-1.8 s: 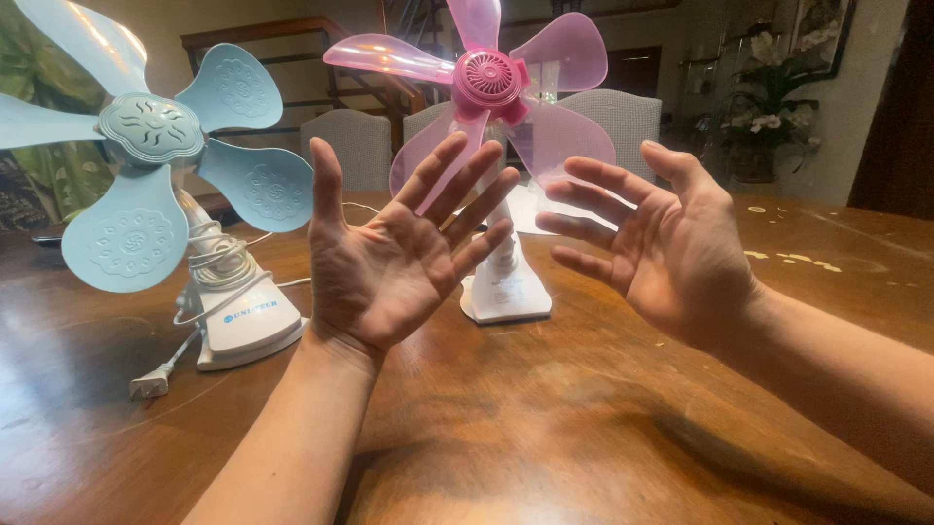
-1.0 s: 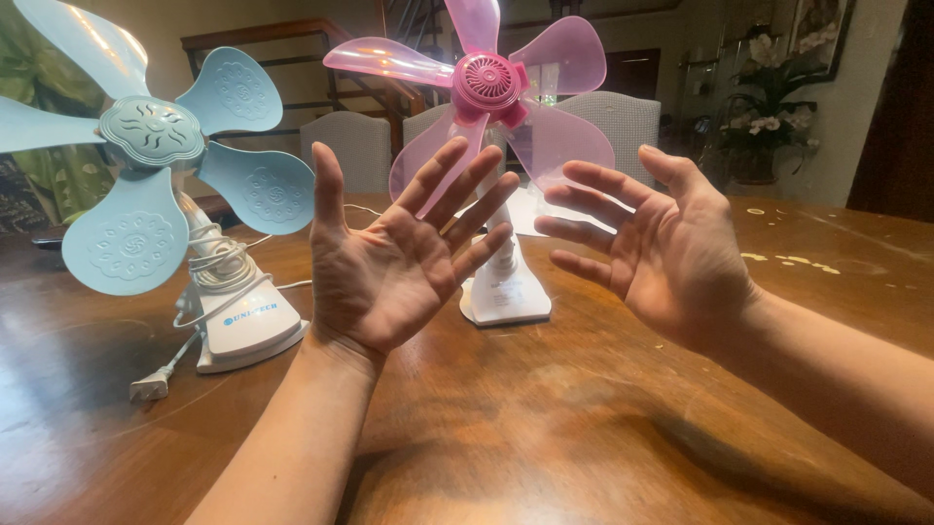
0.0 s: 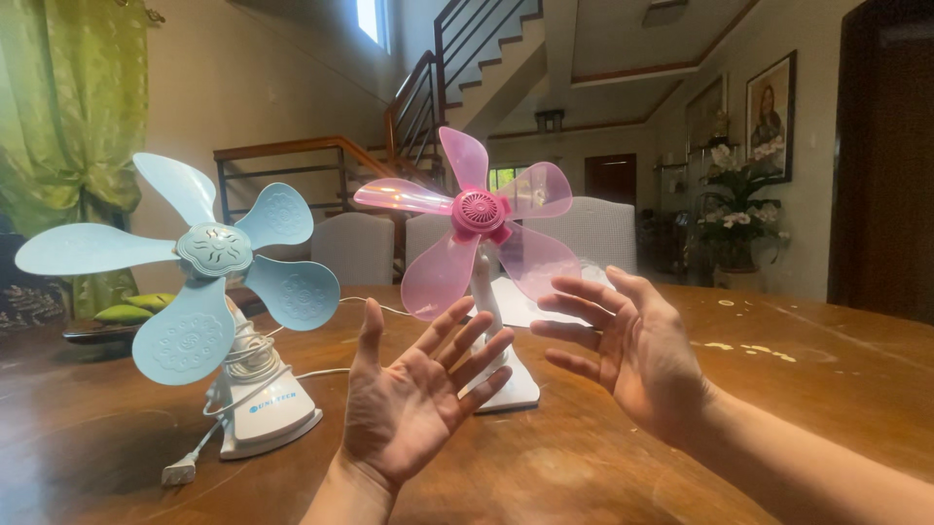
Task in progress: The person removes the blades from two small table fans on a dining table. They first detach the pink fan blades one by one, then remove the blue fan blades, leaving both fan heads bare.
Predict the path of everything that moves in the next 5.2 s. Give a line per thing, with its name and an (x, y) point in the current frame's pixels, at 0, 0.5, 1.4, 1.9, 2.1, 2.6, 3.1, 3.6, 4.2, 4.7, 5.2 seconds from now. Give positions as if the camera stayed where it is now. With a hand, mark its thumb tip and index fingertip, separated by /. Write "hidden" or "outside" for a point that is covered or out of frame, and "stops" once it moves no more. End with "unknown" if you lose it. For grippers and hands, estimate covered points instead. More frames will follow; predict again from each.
pink table fan: (483, 255) (483, 255) (483, 255) (485, 254) (483, 254) (472, 272) (480, 263) (478, 251) (477, 235) (484, 222) (479, 210)
left hand: (365, 303)/(471, 300) (396, 319)/(467, 318) (401, 139)/(405, 154) (466, 129)/(456, 165) (468, 131)/(456, 165) (459, 157)/(454, 190) (460, 165)/(462, 195) (463, 168)/(465, 204) (465, 169)/(464, 201) (467, 167)/(466, 204) (459, 165)/(459, 203)
right hand: (615, 263)/(555, 286) (594, 299)/(570, 314) (545, 141)/(531, 159) (513, 159)/(502, 177) (511, 163)/(500, 180) (497, 190)/(489, 207) (503, 191)/(495, 211) (504, 188)/(499, 210) (506, 187)/(499, 208) (506, 188)/(501, 210) (507, 209)/(500, 224)

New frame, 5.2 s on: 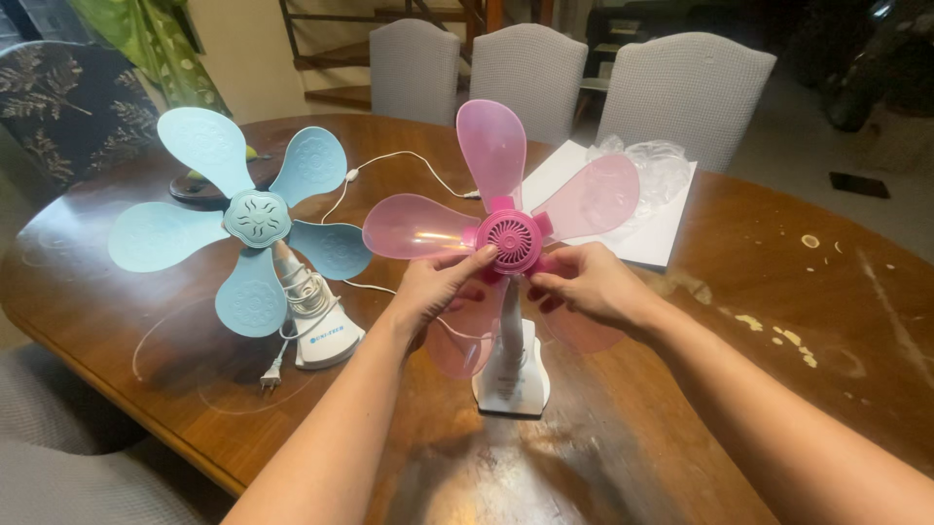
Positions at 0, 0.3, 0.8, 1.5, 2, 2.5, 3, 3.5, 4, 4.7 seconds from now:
left hand: (491, 252)/(491, 260) (497, 250)/(497, 264) (455, 309)/(453, 300) (341, 282)/(368, 291) (459, 407)/(458, 375) (512, 473)/(492, 421) (515, 467)/(492, 420) (515, 465)/(494, 418) (499, 446)/(486, 435) (531, 254)/(461, 214)
right hand: (539, 279)/(531, 280) (534, 287)/(529, 279) (616, 313)/(603, 304) (790, 132)/(752, 109) (516, 431)/(499, 410) (545, 453)/(514, 439) (561, 407)/(532, 372) (559, 416)/(541, 391) (580, 328)/(592, 342) (545, 265)/(547, 255)

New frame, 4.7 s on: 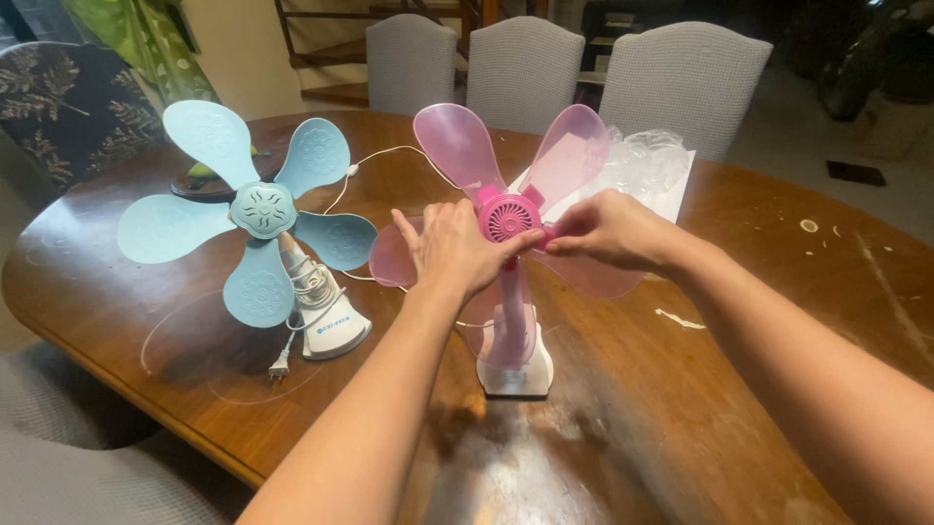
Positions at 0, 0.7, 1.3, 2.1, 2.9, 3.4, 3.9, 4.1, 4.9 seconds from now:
pink table fan: (511, 255) (507, 251) (507, 250) (525, 254) (538, 262) (537, 259) (540, 262) (486, 238) (494, 239)
pink fan blade: (595, 265) (595, 268) (591, 269) (608, 307) (601, 317) (598, 324) (598, 326) (601, 447) (596, 423)
left hand: (542, 239)/(471, 200) (550, 240)/(477, 219) (549, 242)/(479, 237) (562, 248)/(490, 191) (558, 281)/(560, 159) (562, 270)/(615, 209) (561, 261)/(611, 214) (501, 184)/(465, 154) (499, 246)/(547, 174)
right hand: (555, 249)/(556, 241) (545, 260)/(528, 259) (543, 257)/(527, 252) (553, 266)/(539, 273) (542, 266)/(541, 300) (554, 269)/(545, 302) (555, 268)/(550, 306) (555, 367)/(561, 394) (573, 370)/(566, 366)

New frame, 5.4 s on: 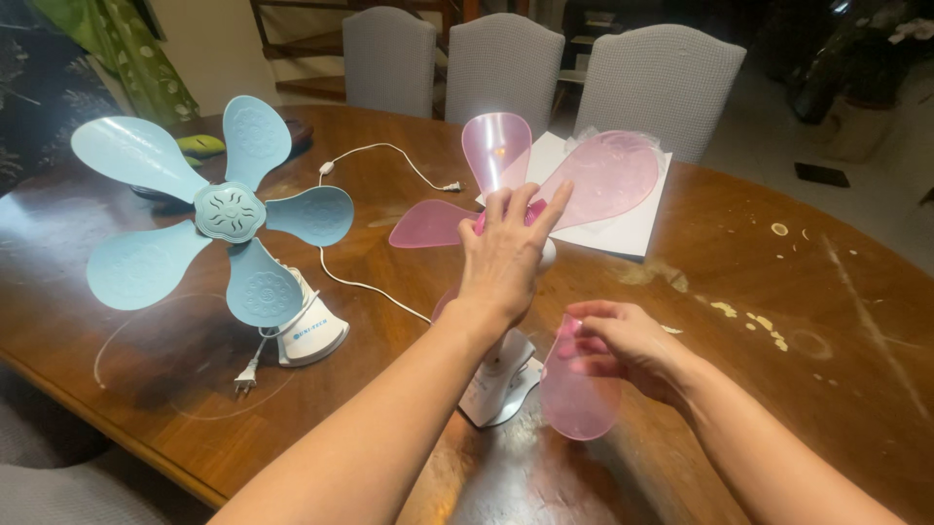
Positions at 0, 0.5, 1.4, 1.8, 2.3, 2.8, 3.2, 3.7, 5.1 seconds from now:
pink table fan: (508, 260) (500, 253) (511, 251) (508, 255) (517, 252) (531, 253) (537, 258) (547, 266) (546, 274)
pink fan blade: (579, 386) (574, 457) stops
pink fan blade: (601, 176) (601, 176) (603, 187) (599, 274) (601, 277) (609, 283) (608, 297) (614, 313) (636, 304)
left hand: (521, 260)/(568, 185) (569, 284)/(536, 212) (552, 245)/(476, 179) (518, 261)/(503, 183) (521, 258)/(519, 187) (534, 261)/(533, 187) (546, 267)/(542, 181) (561, 279)/(559, 188) (521, 281)/(525, 209)
right hand: (579, 327)/(572, 312) (594, 342)/(581, 346) (599, 203)/(601, 195) (556, 239)/(570, 243) (532, 258)/(548, 276) (538, 261)/(557, 284) (542, 263)/(558, 286) (553, 275)/(567, 298) (558, 318)/(571, 280)

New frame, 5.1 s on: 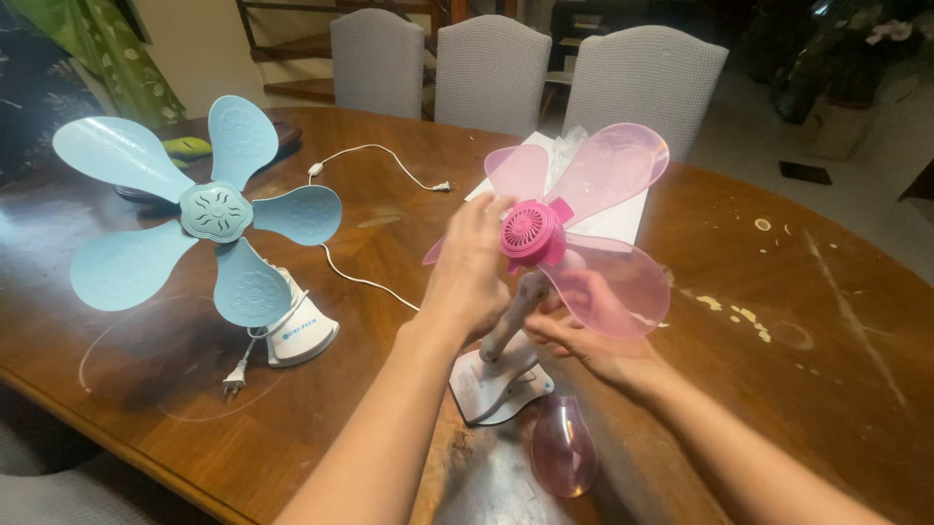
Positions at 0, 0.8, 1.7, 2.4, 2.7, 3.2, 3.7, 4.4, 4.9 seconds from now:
pink table fan: (530, 265) (537, 241) (525, 233) (523, 233) (502, 274) (517, 279) (517, 283) (513, 275) (526, 279)
pink fan blade: (613, 289) (615, 163) (603, 152) (609, 153) (598, 258) (583, 410) (560, 421) (581, 388) (584, 395)
left hand: (506, 273)/(507, 202) (561, 252)/(539, 191) (533, 225)/(529, 190) (532, 222)/(528, 187) (538, 279)/(501, 236) (543, 298)/(487, 223) (519, 299)/(468, 282) (483, 303)/(479, 321) (481, 287)/(499, 316)
right hand: (542, 309)/(554, 271) (579, 172)/(559, 179) (573, 155)/(553, 167) (575, 156)/(557, 166) (663, 50)/(641, 58) (587, 431)/(591, 416) (569, 433)/(583, 418) (608, 392)/(609, 389) (607, 228)/(598, 233)

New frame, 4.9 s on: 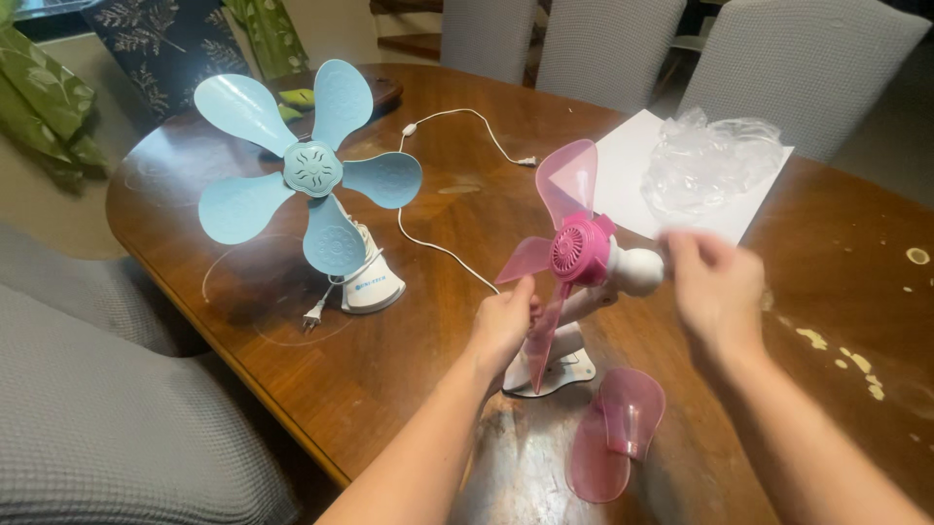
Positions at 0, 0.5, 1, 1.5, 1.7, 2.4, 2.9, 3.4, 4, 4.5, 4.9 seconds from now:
pink table fan: (575, 277) (563, 260) (537, 252) (525, 260) (520, 258) (518, 249) (528, 242) (532, 242) (523, 248) (515, 238) (526, 236)
left hand: (527, 278)/(541, 309) (582, 230)/(574, 265) (550, 266)/(517, 203) (544, 243)/(523, 201) (540, 235)/(531, 189) (541, 210)/(522, 212) (571, 241)/(529, 196) (573, 246)/(533, 201) (502, 189)/(505, 205) (495, 169)/(512, 208) (491, 172)/(519, 199)
right hand: (671, 239)/(661, 242) (664, 220)/(657, 233) (601, 205)/(582, 201) (596, 252)/(591, 253) (588, 274)/(587, 272) (581, 306)/(589, 297) (543, 276)/(528, 286) (543, 281)/(534, 293) (532, 280)/(531, 288) (508, 268)/(515, 286) (521, 272)/(525, 284)

